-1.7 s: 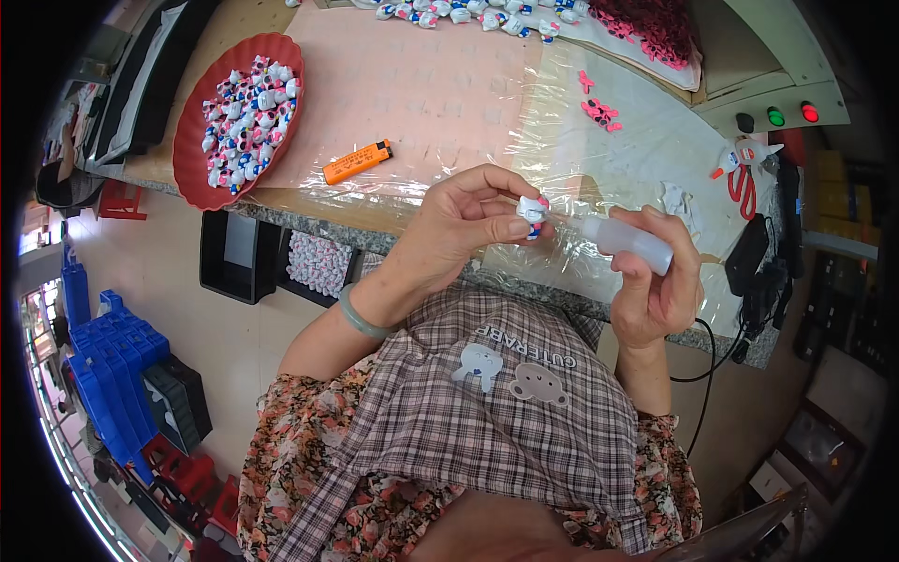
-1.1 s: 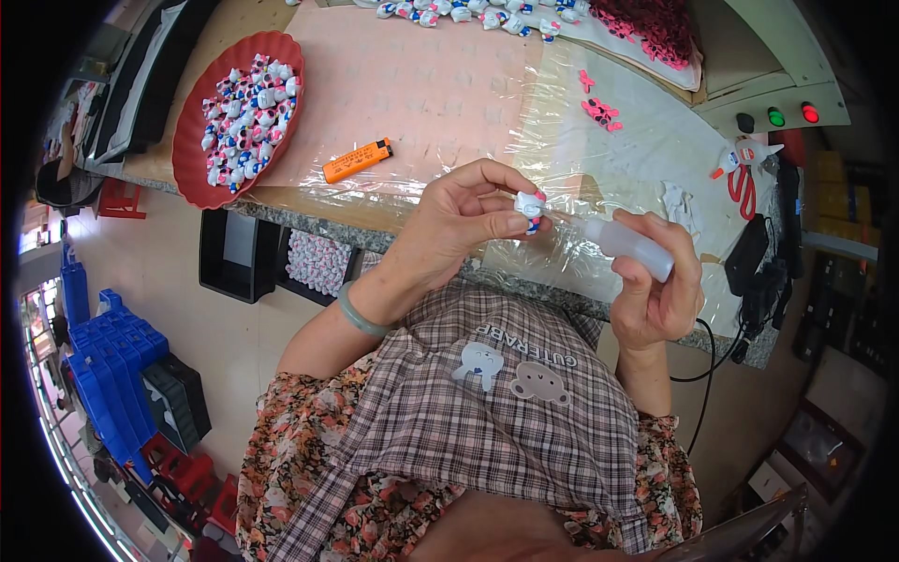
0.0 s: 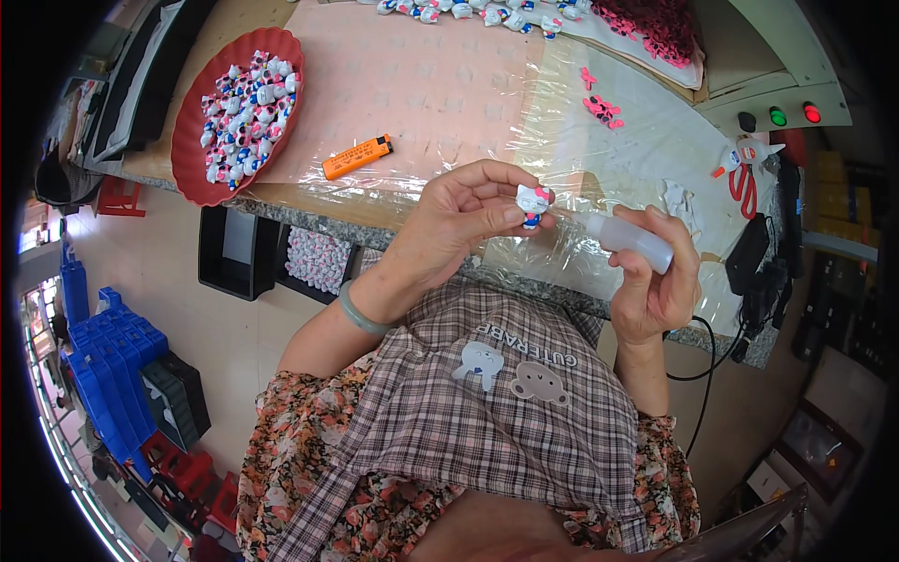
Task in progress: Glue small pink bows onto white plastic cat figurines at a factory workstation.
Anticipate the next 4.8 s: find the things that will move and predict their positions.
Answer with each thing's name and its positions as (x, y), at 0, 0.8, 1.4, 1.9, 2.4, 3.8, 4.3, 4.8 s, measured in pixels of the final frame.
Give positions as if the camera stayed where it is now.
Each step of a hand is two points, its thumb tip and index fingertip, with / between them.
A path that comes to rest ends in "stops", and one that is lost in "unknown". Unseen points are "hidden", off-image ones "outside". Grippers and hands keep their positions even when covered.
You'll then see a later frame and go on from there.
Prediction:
translucent glue bottle: (629, 239) (631, 238) (627, 237) (670, 190) (644, 137) (621, 203) (595, 212) (580, 215)
white cat figurine: (534, 204) (533, 203) (534, 203) (524, 200) (516, 197) (526, 204) (534, 212) (530, 211)
small pink and black bow: hidden hidden hidden hidden hidden (581, 200) (535, 220) (537, 218)
left hand: (522, 206)/(537, 184) (520, 205)/(535, 183) (522, 205)/(539, 180) (512, 201)/(526, 178) (505, 198)/(519, 175) (514, 207)/(528, 182) (525, 222)/(536, 194) (527, 223)/(536, 198)
right hand: (624, 248)/(655, 205) (612, 249)/(653, 209) (622, 240)/(651, 200) (650, 189)/(671, 169) (631, 133)/(636, 123) (583, 204)/(579, 191) (549, 223)/(567, 210) (544, 221)/(562, 211)

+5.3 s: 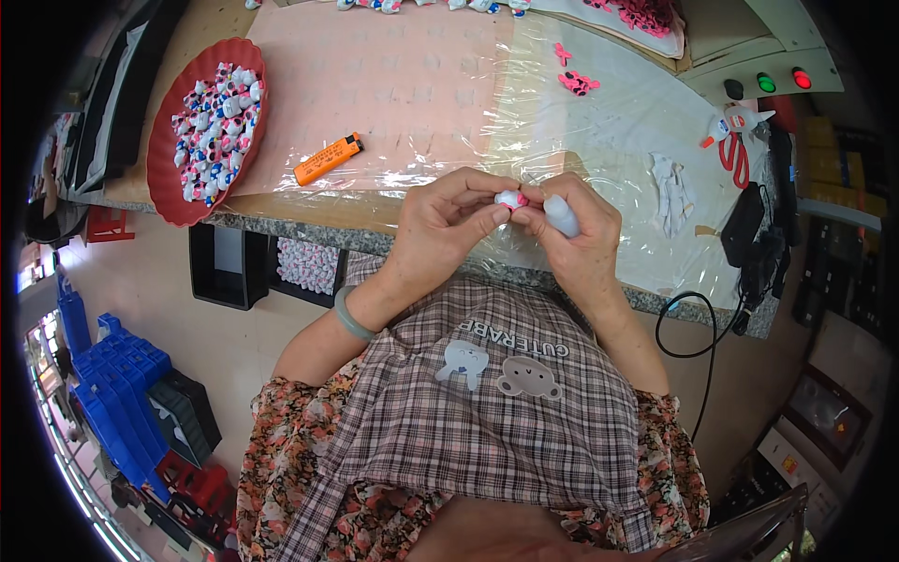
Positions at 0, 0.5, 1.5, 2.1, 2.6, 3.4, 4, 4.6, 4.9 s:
translucent glue bottle: (560, 214) (565, 215) (562, 224) (551, 225) (539, 214) (553, 216) (555, 198) (565, 208) (565, 212)
white cat figurine: (510, 201) (506, 201) (506, 208) (503, 214) (493, 205) (500, 205) (419, 160) hidden hidden
small pink and black bow: (518, 205) (515, 205) (513, 212) (513, 216) (501, 208) (504, 215) (432, 164) hidden hidden
left hand: (508, 209)/(513, 185) (500, 219)/(507, 185) (500, 224)/(503, 191) (503, 227)/(506, 203) (492, 219)/(493, 192) (484, 209)/(495, 186) (407, 167)/(407, 140) (384, 24)/(383, 4) (394, 14)/(391, 0)
right hand: (514, 212)/(532, 196) (509, 212)/(529, 190) (523, 218)/(531, 202) (519, 220)/(526, 204) (506, 209)/(519, 201) (511, 214)/(520, 199) (513, 206)/(519, 175) (528, 213)/(531, 191) (529, 218)/(532, 194)

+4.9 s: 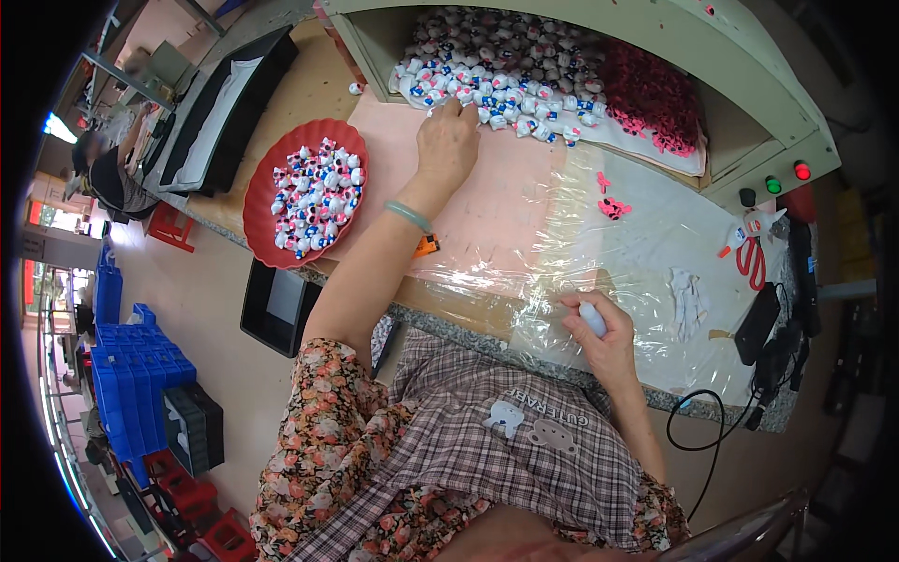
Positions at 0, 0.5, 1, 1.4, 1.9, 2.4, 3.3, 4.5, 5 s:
translucent glue bottle: (591, 318) (597, 315) (629, 296) (643, 304) (633, 320) (625, 322) stops
white cat figurine: (452, 101) (491, 192) (542, 272) (552, 294) stops
left hand: (474, 133)/(473, 120) (498, 199)/(496, 182) (543, 268)/(562, 252) (545, 296)/(563, 271) (548, 307)/(563, 279) (549, 310)/(565, 284) (545, 307)/(555, 282) (540, 303)/(556, 275) (544, 305)/(562, 279)
right hand: (562, 321)/(568, 302) (580, 315)/(589, 290) (620, 297)/(628, 274) (653, 302)/(657, 268) (637, 327)/(651, 285) (625, 329)/(643, 288) (601, 337)/(630, 301) (613, 338)/(640, 300) (622, 329)/(640, 290)

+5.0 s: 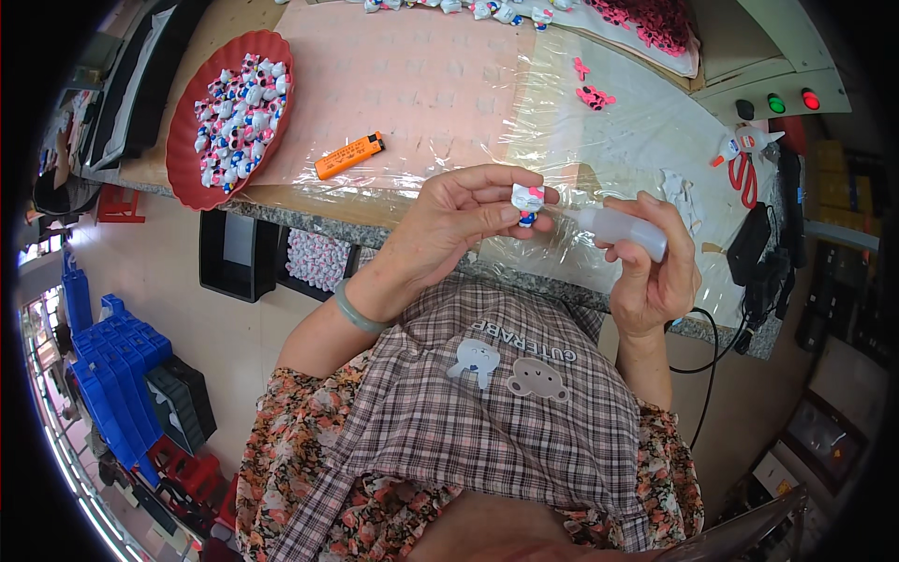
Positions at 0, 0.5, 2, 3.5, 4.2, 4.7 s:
translucent glue bottle: (624, 232) (656, 176) (624, 180) (583, 227) (571, 231) (559, 231)
white cat figurine: (528, 202) (508, 193) (511, 193) (524, 213) (515, 213) (515, 211)
small pink and black bow: hidden hidden (574, 171) (533, 219) (521, 220) (526, 211)
left hand: (520, 207)/(541, 175) (501, 199)/(520, 171) (506, 198)/(523, 172) (524, 226)/(535, 197) (511, 224)/(522, 198) (514, 224)/(521, 201)
right hand: (626, 238)/(646, 190) (635, 176)/(652, 155) (590, 170)/(583, 163) (536, 219)/(558, 211) (527, 220)/(541, 202) (526, 216)/(537, 201)

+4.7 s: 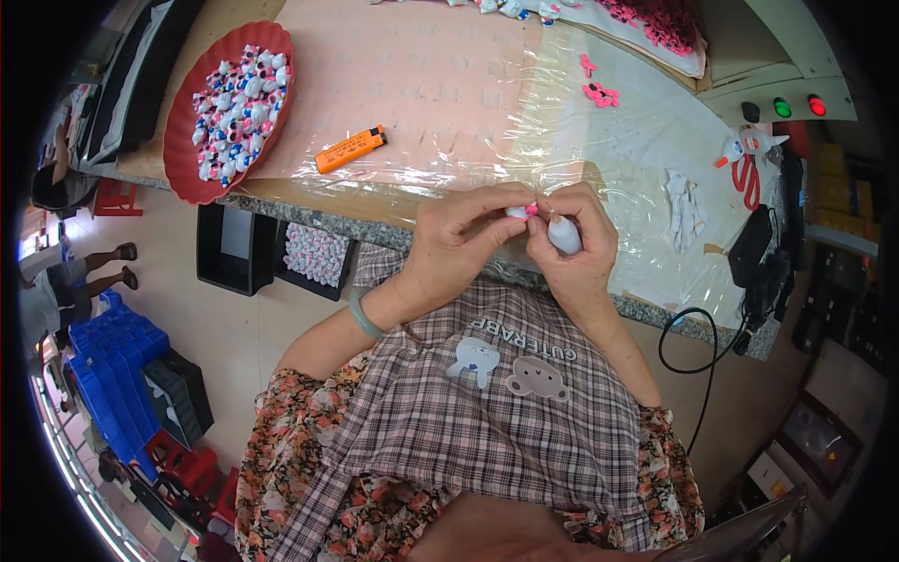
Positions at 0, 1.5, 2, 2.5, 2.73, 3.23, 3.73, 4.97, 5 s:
translucent glue bottle: (563, 233) (567, 212) (568, 203) (564, 207) (560, 204) (576, 214) (575, 224) (651, 213) (651, 214)
white cat figurine: (520, 212) (517, 200) (520, 204) (520, 198) (468, 161) hidden hidden hidden hidden
white cat figurine: (548, 13) (548, 13) (548, 13) (548, 13) (548, 13) (548, 13) (547, 15) (527, 193) (528, 194)
small pink and black bow: (531, 212) (523, 210) (525, 214) (529, 202) (480, 163) hidden hidden hidden hidden
left hand: (518, 225)/(526, 202) (510, 207)/(520, 187) (512, 207)/(519, 183) (512, 207)/(516, 187) (457, 170)/(458, 146) (336, 55)/(339, 27) (534, 17)/(559, 9) (519, 202)/(534, 166) (520, 203)/(535, 168)
right hand: (530, 218)/(542, 203) (534, 206)/(539, 197) (533, 207)/(537, 200) (526, 206)/(535, 200) (522, 206)/(529, 187) (540, 215)/(545, 202) (540, 226)/(545, 210) (662, 215)/(666, 166) (662, 217)/(667, 168)

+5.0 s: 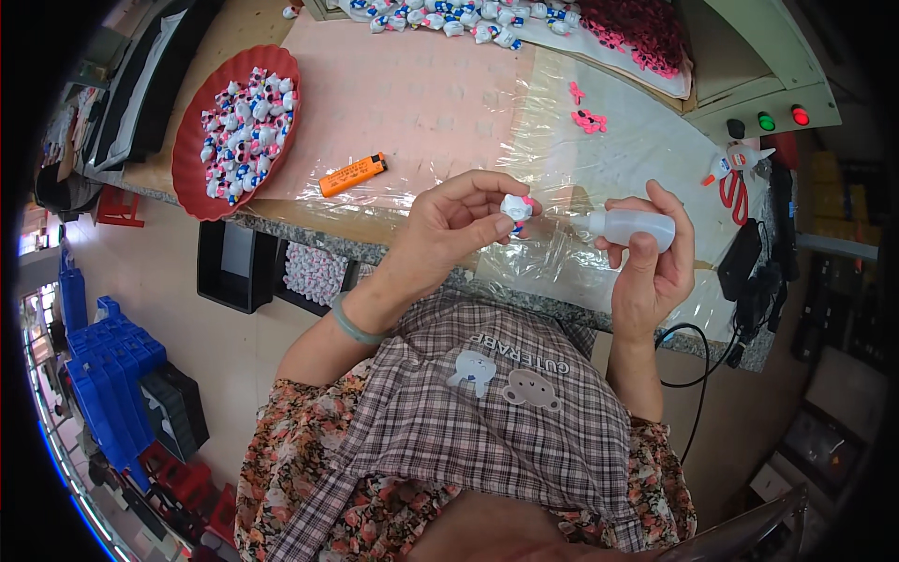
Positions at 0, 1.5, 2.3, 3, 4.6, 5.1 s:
translucent glue bottle: (634, 228) (614, 249) (605, 249) (614, 247) (643, 180) (587, 124)
left hand: (510, 221)/(524, 188) (517, 231)/(524, 203) (513, 227)/(523, 202) (508, 227)/(524, 202) (491, 212)/(508, 187) (492, 211)/(506, 187)
right hand: (643, 230)/(648, 184) (610, 262)/(642, 210) (591, 259)/(626, 213) (611, 256)/(640, 208) (621, 177)/(637, 168) (585, 125)/(589, 113)

